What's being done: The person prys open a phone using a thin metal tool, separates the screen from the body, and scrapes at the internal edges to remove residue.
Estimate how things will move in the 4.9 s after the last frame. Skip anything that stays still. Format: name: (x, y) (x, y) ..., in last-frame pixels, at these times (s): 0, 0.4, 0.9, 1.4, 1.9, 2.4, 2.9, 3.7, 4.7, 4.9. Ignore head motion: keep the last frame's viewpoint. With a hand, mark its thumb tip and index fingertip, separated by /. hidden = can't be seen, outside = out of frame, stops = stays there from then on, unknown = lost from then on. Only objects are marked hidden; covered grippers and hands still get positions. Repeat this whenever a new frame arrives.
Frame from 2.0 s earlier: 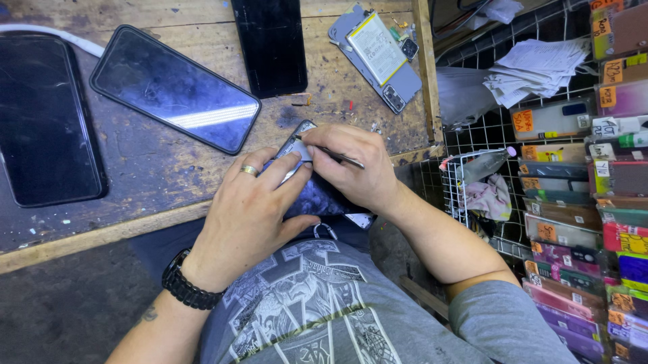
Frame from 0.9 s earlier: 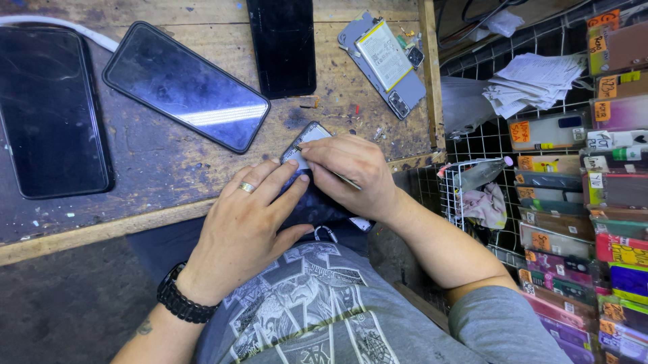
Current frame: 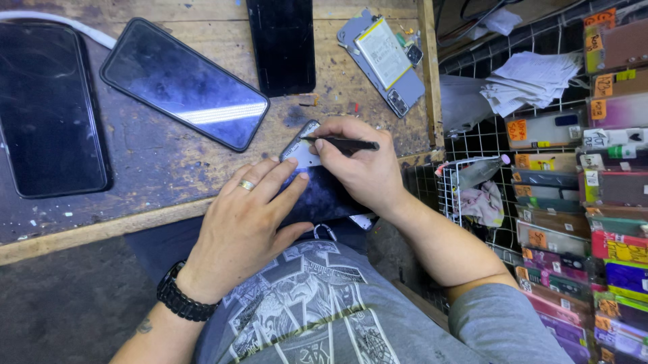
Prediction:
black phone screen panel: (316, 196) (315, 197) (314, 197) (314, 197) (315, 197) (314, 197) (315, 195) (325, 182) (264, 192) (272, 204)
phone body with exposed silver frame: (307, 156) (305, 156) (304, 156) (304, 156) (305, 156) (303, 156) (306, 154) (335, 146) (296, 176) (307, 194)
thin metal tweezers: (342, 143) (339, 145) (337, 147) (337, 150) (337, 153) (336, 157) (341, 149) (387, 207) (354, 264) (373, 258)
left hand: (308, 230)/(303, 176) (308, 228)/(302, 176) (307, 230)/(301, 178) (307, 230)/(302, 176) (306, 230)/(302, 176) (307, 229)/(302, 175) (308, 228)/(303, 175) (307, 209)/(316, 166) (271, 210)/(264, 185) (277, 210)/(278, 179)
right hand: (321, 146)/(316, 138) (316, 145)/(314, 137) (313, 146)/(313, 140) (314, 149)/(314, 142) (314, 151)/(316, 145) (313, 154)/(315, 149) (318, 146)/(318, 139) (369, 182)/(364, 166) (329, 239)/(324, 224) (344, 232)/(340, 217)

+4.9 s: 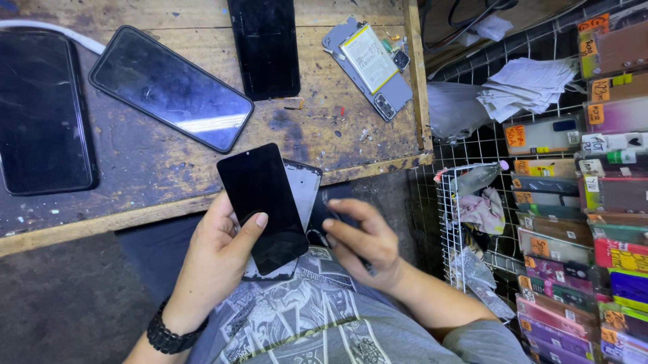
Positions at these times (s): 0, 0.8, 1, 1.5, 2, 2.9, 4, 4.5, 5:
black phone screen panel: (262, 207) (306, 159) (306, 159) (303, 159) (301, 160) (299, 161) (300, 161) (302, 155) (325, 168)
phone body with exposed silver frame: (297, 197) (334, 178) (333, 178) (331, 177) (329, 177) (328, 178) (324, 181) (329, 176) (323, 167)
thin metal tweezers: (362, 261) (384, 190) (381, 187) (378, 186) (375, 186) (375, 185) (360, 162) (364, 179) (373, 186)
left hand: (266, 213)/(268, 184) (298, 163)/(293, 105) (298, 164)/(295, 111) (295, 164)/(289, 111) (294, 164)/(288, 112) (293, 164)/(286, 113) (292, 164)/(286, 114) (293, 163)/(286, 111) (313, 186)/(325, 142)
right hand: (335, 235)/(330, 220) (369, 183)/(372, 175) (365, 180)/(368, 171) (362, 178)/(363, 169) (360, 176)/(361, 167) (359, 172)/(360, 165) (344, 151)/(344, 140) (352, 169)/(354, 155) (359, 170)/(369, 148)

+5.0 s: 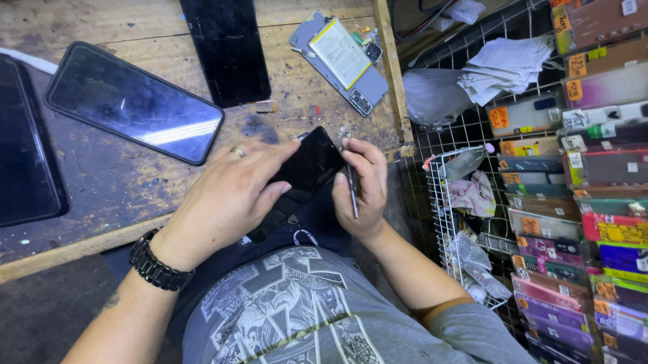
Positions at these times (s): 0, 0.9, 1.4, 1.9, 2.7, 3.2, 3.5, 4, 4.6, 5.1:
black phone screen panel: (299, 170) (254, 193) (259, 199) stops
phone body with exposed silver frame: (296, 170) (269, 160) (281, 165) stops
thin metal tweezers: (350, 184) (346, 222) (355, 181) (351, 182) (340, 172) (338, 181) (336, 187) (338, 184) (344, 182) (337, 184)
left hand: (286, 190)/(295, 144) (270, 223)/(277, 178) (277, 218)/(286, 186) stops
right hand: (335, 169)/(342, 145) (323, 211)/(326, 192) (336, 176)/(342, 165) (330, 173)/(338, 169) (322, 169)/(327, 163) (318, 169)/(326, 165) (315, 175)/(321, 169) (318, 173)/(323, 169) (324, 171)/(330, 168) (318, 171)/(322, 167)

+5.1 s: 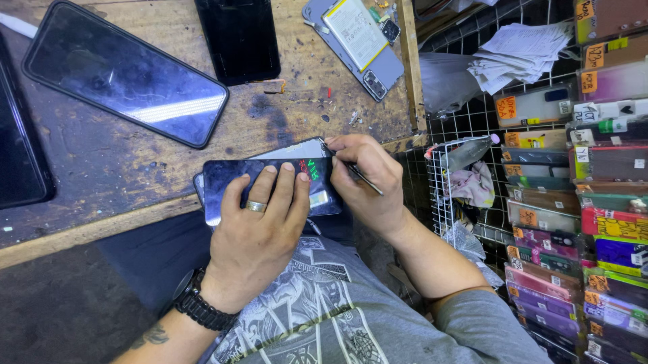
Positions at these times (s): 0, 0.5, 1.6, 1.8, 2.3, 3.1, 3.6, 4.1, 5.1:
thin metal tweezers: (357, 172) (364, 166) (368, 184) (366, 187) (363, 194) (372, 167) (367, 167) (366, 164) (363, 136)
right hand: (336, 157)/(342, 154) (340, 160)/(347, 156) (353, 173)/(346, 165) (348, 176)/(345, 168) (342, 176)/(338, 168) (349, 163)/(349, 155) (344, 161)/(345, 153) (343, 158)/(344, 150) (345, 138)/(339, 115)

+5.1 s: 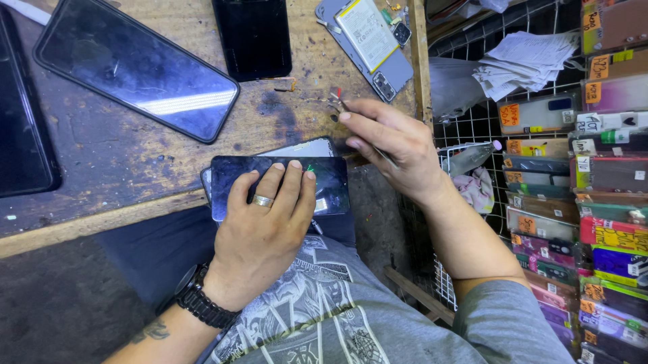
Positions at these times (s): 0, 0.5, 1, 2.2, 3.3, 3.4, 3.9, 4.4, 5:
thin metal tweezers: (368, 136) (338, 142) (332, 142) (346, 136) (372, 136) (370, 136) (376, 126) (381, 127) (371, 134)
right hand: (350, 139)/(345, 115) (328, 146)/(317, 129) (327, 148)/(314, 128) (333, 143)/(327, 126) (357, 145)/(357, 132) (356, 144)/(357, 131) (361, 134)/(362, 120) (370, 137)/(368, 124) (359, 138)/(357, 128)

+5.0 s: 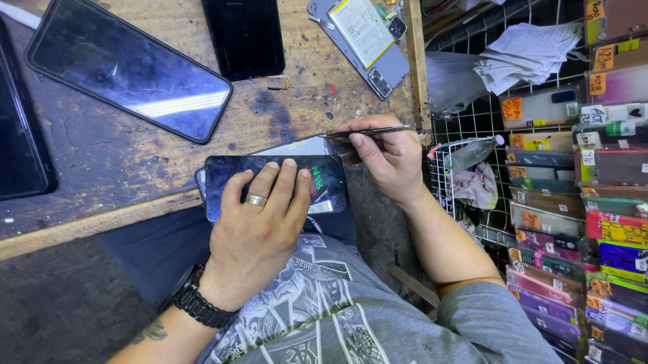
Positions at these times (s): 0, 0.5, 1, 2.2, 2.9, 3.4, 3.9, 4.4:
thin metal tweezers: (367, 131) (357, 135) (365, 134) (358, 137) (360, 136) (354, 138) (348, 142) (359, 138)
right hand: (354, 136)/(352, 126) (344, 138)/(342, 131) (349, 138)/(349, 130) (343, 141)/(342, 133) (345, 140)/(344, 131) (340, 143)/(339, 134) (335, 146)/(335, 136) (344, 143)/(341, 135)

